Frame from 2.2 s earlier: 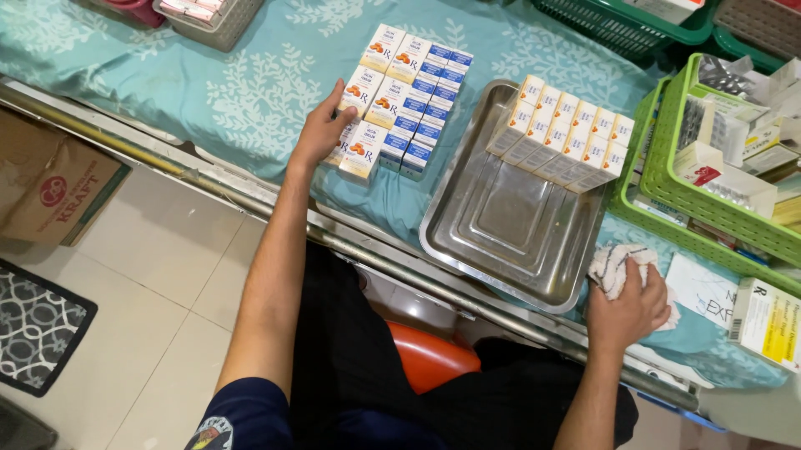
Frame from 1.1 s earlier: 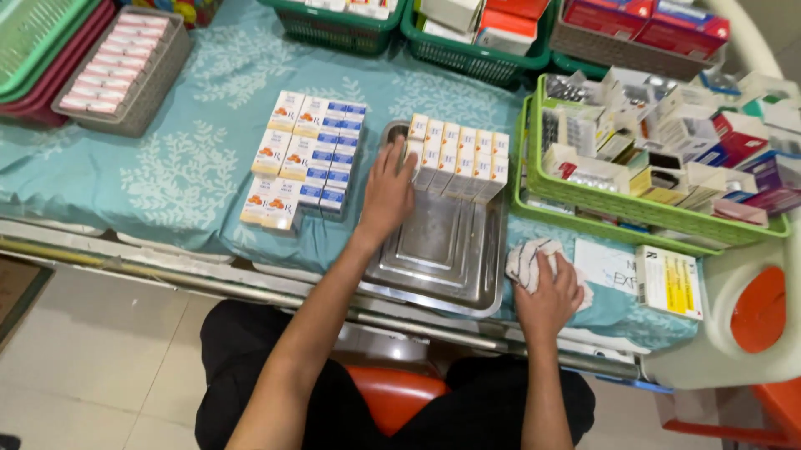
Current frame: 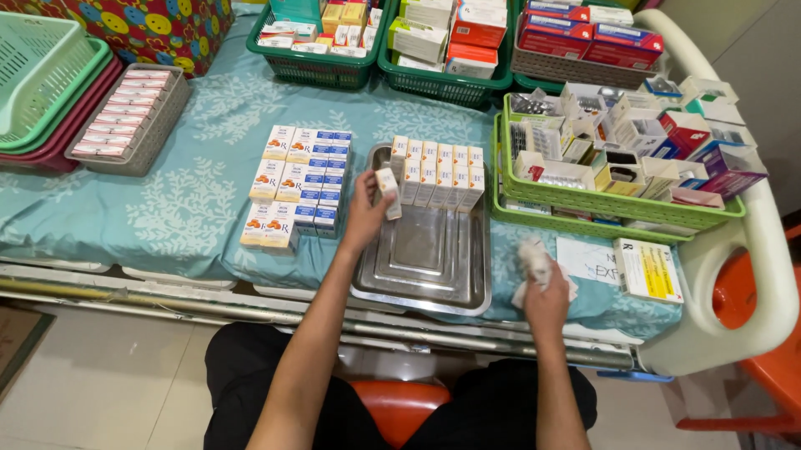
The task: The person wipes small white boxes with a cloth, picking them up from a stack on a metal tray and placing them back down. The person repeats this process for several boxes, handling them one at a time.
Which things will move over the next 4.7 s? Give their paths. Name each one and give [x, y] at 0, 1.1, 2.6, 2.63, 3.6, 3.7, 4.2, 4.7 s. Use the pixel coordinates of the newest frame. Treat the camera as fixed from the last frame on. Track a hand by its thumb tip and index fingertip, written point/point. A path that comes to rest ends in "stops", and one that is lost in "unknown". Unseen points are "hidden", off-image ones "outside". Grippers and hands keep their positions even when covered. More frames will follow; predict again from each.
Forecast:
small white and orange medicine box: [388, 193] [410, 224] [431, 238] [431, 237] [424, 237] [425, 238] [429, 244] [444, 255]
white cloth with dark stripe: [539, 269] [448, 241] [470, 215] [458, 223] [438, 236] [431, 239] [435, 232] [443, 224]
left hand: [395, 194]/[373, 169] [386, 205]/[404, 191] [405, 212]/[429, 204] [404, 210]/[429, 203] [410, 196]/[434, 197] [411, 193]/[432, 196] [416, 212]/[435, 207] [443, 232]/[465, 239]
right hand: [534, 278]/[543, 259] [454, 247]/[455, 218] [464, 230]/[471, 197] [449, 239]/[458, 201] [418, 271]/[432, 224] [413, 281]/[413, 233] [423, 249]/[428, 209] [425, 214]/[437, 217]

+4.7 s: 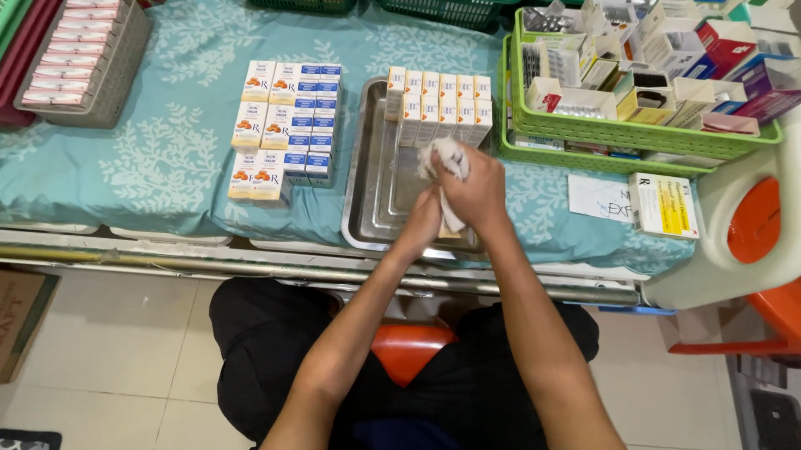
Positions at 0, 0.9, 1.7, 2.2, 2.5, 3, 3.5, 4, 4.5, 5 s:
small white and orange medicine box: [447, 206] hidden [435, 193] [430, 181] [436, 167] [428, 181] [425, 181] [420, 182] [428, 190] [420, 172]
white cloth with dark stripe: [446, 172] [418, 179] [459, 163] [460, 159] [453, 197] [444, 185] [440, 181] [436, 182] [437, 170] [433, 178]
left hand: [444, 181]/[468, 187] [419, 164]/[434, 157] [411, 166]/[427, 154] [409, 156]/[428, 155] [423, 142]/[415, 139] [421, 159]/[440, 158] [411, 154]/[442, 153] [405, 158]/[433, 158] [411, 153]/[434, 153] [397, 143]/[425, 137]
right hand: [425, 162]/[437, 164] [398, 212]/[394, 166] [458, 153]/[460, 128] [451, 146]/[452, 132] [442, 188]/[453, 174] [434, 188]/[448, 149] [429, 201]/[444, 156] [426, 200]/[440, 161] [436, 163]/[453, 117] [446, 203]/[450, 155]

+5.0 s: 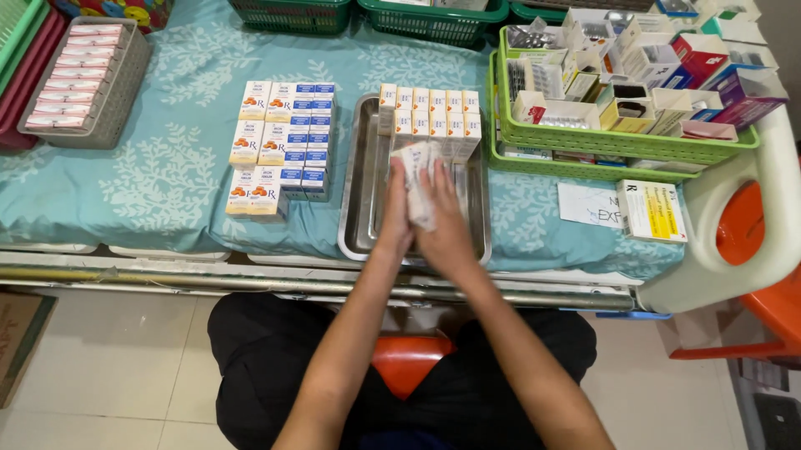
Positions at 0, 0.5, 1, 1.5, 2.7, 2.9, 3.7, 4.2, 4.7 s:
small white and orange medicine box: [409, 179] [429, 178] [433, 187] [424, 203] [426, 192] [432, 203] [423, 230] [278, 236] [220, 200]
white cloth with dark stripe: [422, 184] [449, 189] [458, 189] [439, 184] [445, 221] [458, 200] [458, 239] [529, 206] [524, 211]
left hand: [386, 152]/[414, 146] [405, 159]/[430, 155] [449, 226]/[430, 160] [427, 238]/[429, 172] [447, 240]/[421, 159] [452, 253]/[433, 172] [432, 269]/[414, 206] [304, 273]/[254, 218] [237, 234]/[212, 177]
right hand: [434, 208]/[437, 161] [435, 191]/[453, 159] [441, 185]/[444, 182] [431, 183]/[430, 155] [442, 181]/[416, 176] [453, 175]/[428, 173] [434, 236]/[448, 218] [517, 240]/[509, 199] [513, 237]/[509, 205]

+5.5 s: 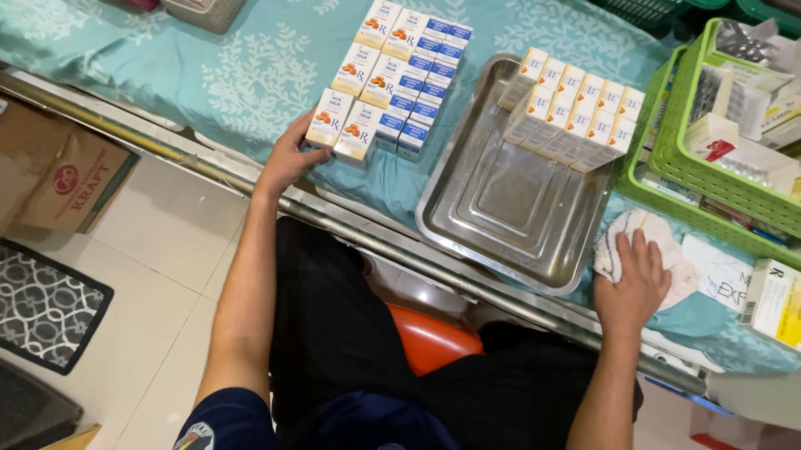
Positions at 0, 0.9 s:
left hand: [324, 158]/[322, 109] [346, 240]/[353, 226]
right hand: [606, 278]/[619, 234] [596, 289]/[618, 258]

